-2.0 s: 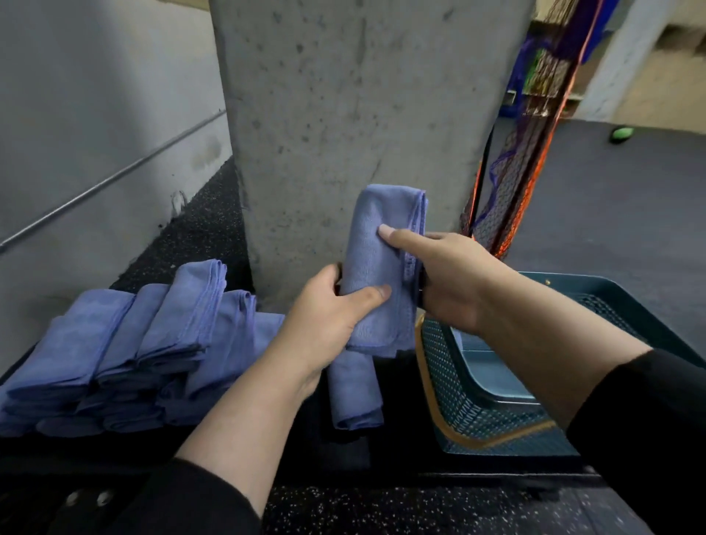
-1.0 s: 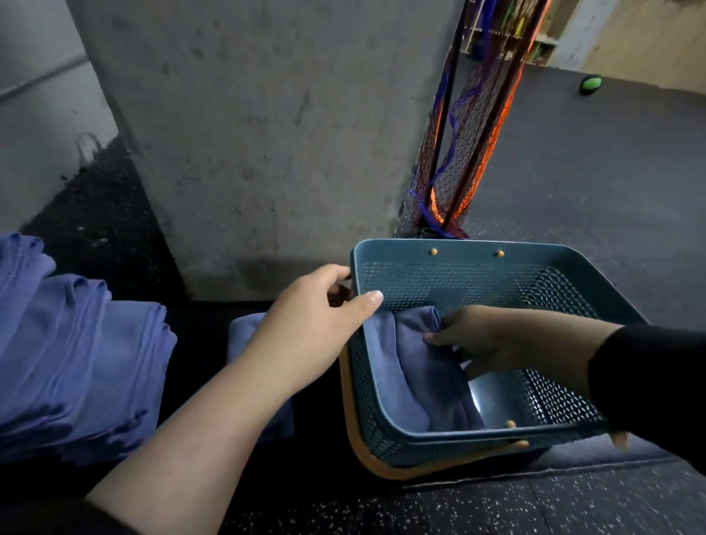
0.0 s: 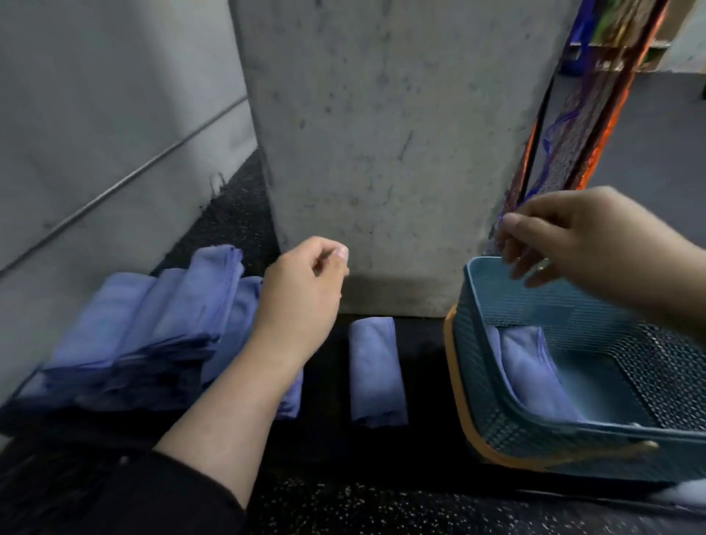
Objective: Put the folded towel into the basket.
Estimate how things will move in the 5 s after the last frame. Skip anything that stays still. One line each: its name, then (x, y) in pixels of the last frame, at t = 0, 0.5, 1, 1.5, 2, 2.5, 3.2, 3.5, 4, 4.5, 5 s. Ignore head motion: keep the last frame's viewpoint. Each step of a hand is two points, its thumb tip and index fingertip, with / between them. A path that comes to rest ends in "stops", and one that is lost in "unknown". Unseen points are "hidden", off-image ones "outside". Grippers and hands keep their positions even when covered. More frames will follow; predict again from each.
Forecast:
folded blue towel: (377, 371) (371, 370) (347, 353) (429, 280) (632, 362) (585, 389) (596, 372) stops
folded blue towel: (201, 300) (201, 300) (201, 300) (201, 300) (201, 300) (201, 300) (201, 300) (201, 300) (212, 291) (216, 269) (347, 264)
left hand: (339, 248)/(348, 259) (294, 375)/(303, 369) (305, 384)/(288, 362) (398, 308)/(395, 315) (493, 300)/(492, 302) (489, 294)/(470, 292) (426, 290)/(428, 288) (295, 278)/(306, 278) (179, 315)/(162, 331) (170, 280)/(152, 265) (333, 251)/(332, 261)
right hand: (501, 218)/(501, 250) (350, 354)/(376, 343) (333, 354)/(343, 349) (437, 251)/(427, 254) (625, 347)/(634, 355) (574, 368)/(582, 374) (546, 224)/(566, 258) (347, 250)/(363, 279) (181, 292)/(219, 319) (202, 292)/(199, 304) (326, 261)/(322, 263)

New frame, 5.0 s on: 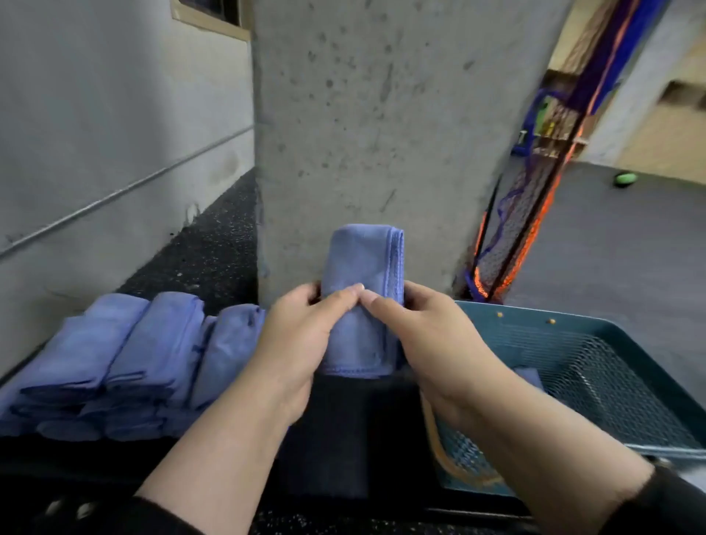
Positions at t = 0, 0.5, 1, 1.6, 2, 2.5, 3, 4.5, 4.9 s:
folded blue towel: (363, 300) (622, 371) (591, 409) (608, 418) (606, 414) (619, 413) stops
folded blue towel: (228, 353) (228, 353) (228, 353) (228, 353) (228, 353) (228, 353) (228, 353) (529, 298) (504, 383)
left hand: (364, 287)/(359, 295) (480, 339)/(452, 319) (474, 339)/(459, 352) (473, 338)/(456, 346) (488, 339)/(460, 352) (477, 329)/(457, 333) (306, 305)/(315, 309) (428, 320)/(437, 330) (470, 329)/(471, 349)
right hand: (361, 294)/(354, 296) (612, 365)/(632, 367) (589, 406)/(598, 406) (603, 435)/(568, 397) (574, 418)/(574, 412) (568, 371)/(567, 367) (352, 272)/(355, 280) (525, 272)/(523, 282) (498, 360)/(503, 370)

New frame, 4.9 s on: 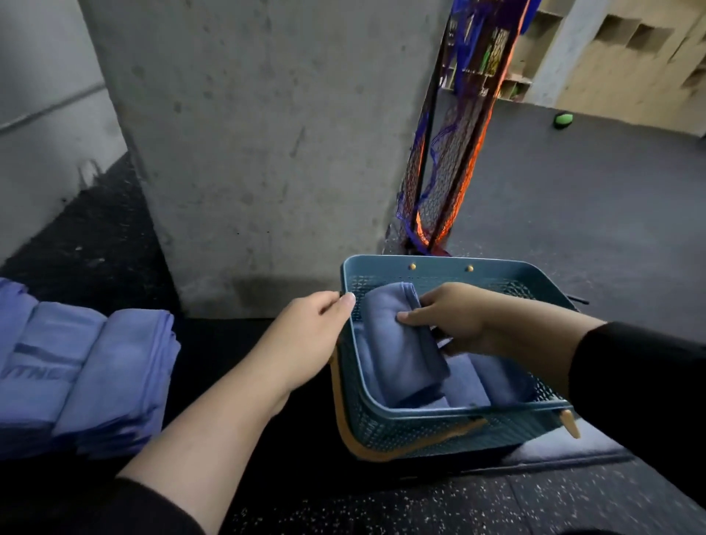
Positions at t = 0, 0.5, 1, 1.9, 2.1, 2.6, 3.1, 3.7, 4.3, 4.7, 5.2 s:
folded blue towel: (402, 342) (377, 354) (385, 363) (375, 352) stops
folded blue towel: (119, 370) (119, 370) (119, 370) (120, 364) (126, 363) (137, 351) (135, 340) (286, 272) (427, 340) (423, 352) (423, 348)
left hand: (353, 289)/(359, 310) (345, 292)/(351, 296) (350, 299)/(350, 292) (71, 375)/(94, 381) (78, 378)/(107, 377) (96, 352)/(99, 330) (127, 301)/(155, 318) (239, 219)/(269, 250) (359, 286)/(350, 310) (353, 286)/(352, 293) (314, 294)/(313, 289)
right hand: (396, 317)/(405, 326) (371, 326)/(402, 325) (371, 367)/(365, 325) (106, 367)/(135, 379) (115, 369)/(142, 371) (134, 346)/(138, 349) (117, 342)/(141, 334) (284, 252)/(292, 245) (425, 326)/(438, 338) (418, 336)/(432, 294) (379, 280)/(376, 277)

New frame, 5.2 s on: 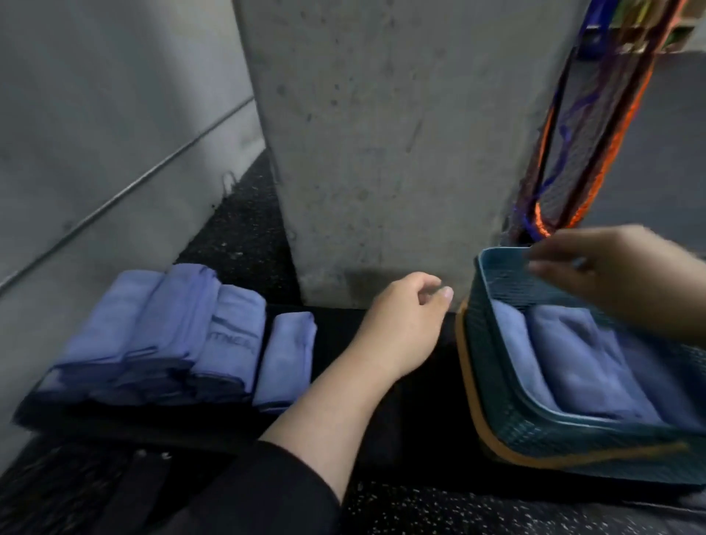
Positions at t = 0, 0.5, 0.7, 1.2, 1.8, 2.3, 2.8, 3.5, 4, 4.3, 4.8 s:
folded blue towel: (576, 360) (576, 360) (576, 360) (576, 360) (576, 360) (576, 360) (576, 360) (561, 364) (575, 360) stops
folded blue towel: (286, 360) (274, 364) (271, 364) (271, 343) (689, 317) (640, 360) (648, 370) (652, 380) (640, 370) (636, 371) (684, 371)
left hand: (448, 286)/(443, 281) (252, 346)/(270, 345) (257, 397)/(266, 396) (283, 285)/(281, 302) (513, 290)/(491, 273) (509, 294)/(493, 288) (506, 291)/(490, 286) (504, 291)/(487, 284) (505, 291)/(487, 283) (508, 291)/(487, 285) (454, 272)/(439, 263)
right hand: (526, 273)/(523, 270) (273, 360)/(300, 360) (268, 362)/(298, 356) (279, 335)/(280, 323) (683, 291)/(679, 304) (625, 345)/(644, 356) (646, 393)/(610, 326) (586, 405)/(549, 323) (632, 378)/(626, 339) (615, 375)/(616, 346) (581, 228)/(594, 243)

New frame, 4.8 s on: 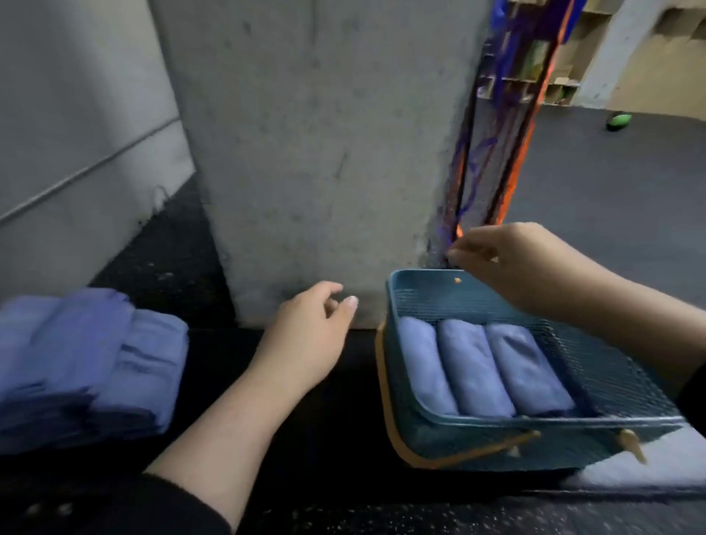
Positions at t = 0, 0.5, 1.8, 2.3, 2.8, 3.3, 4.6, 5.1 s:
folded blue towel: (72, 347) (72, 347) (34, 307) (345, 248) (563, 344) (562, 359) (532, 337) (532, 337)
left hand: (353, 292)/(344, 284) outside outside (280, 280)/(286, 286) (403, 320)/(399, 310) (400, 320)/(391, 315) (294, 299)/(304, 292) (69, 412)/(87, 410)
right hand: (452, 253)/(464, 265) (67, 345)/(90, 338) (21, 313)/(63, 304) (338, 229)/(350, 223) (558, 324)/(575, 326) (544, 338)/(533, 308) (400, 250)/(409, 266) (134, 370)/(169, 357)

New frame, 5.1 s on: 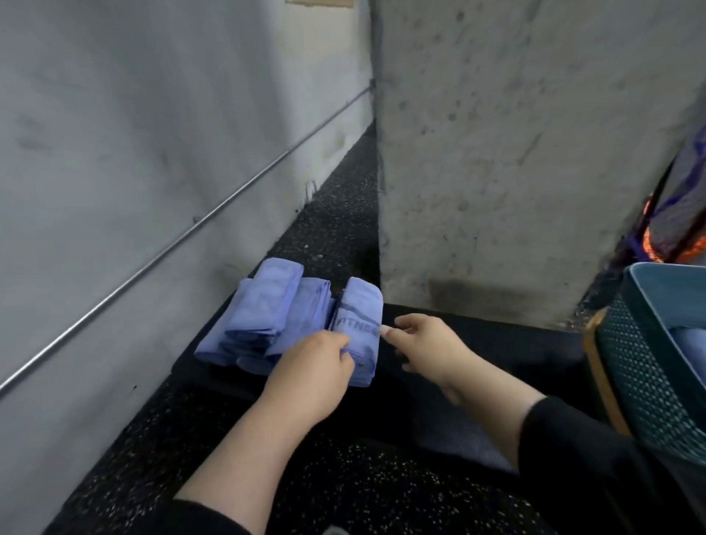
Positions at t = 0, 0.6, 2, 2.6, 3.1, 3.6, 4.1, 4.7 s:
folded blue towel with lettering: (357, 325) (366, 303) (663, 362) (672, 378) (676, 373) (696, 360) stops
folded blue towel: hidden (362, 346) (362, 346) (362, 346) (362, 346) (362, 346) (353, 338) (380, 292)
left hand: (344, 350)/(347, 352) (351, 304)/(333, 295) (662, 308)/(670, 290) (663, 322)/(652, 295) (674, 349)/(656, 311) (482, 311)/(493, 302) (352, 377)/(355, 370) (339, 281)/(360, 311)
right hand: (377, 327)/(391, 323) (366, 309)/(367, 303) (661, 344)/(688, 327) (645, 381)/(611, 318) (641, 373)/(615, 303) (625, 218)/(606, 234) (357, 335)/(376, 341) (399, 323)/(398, 299)

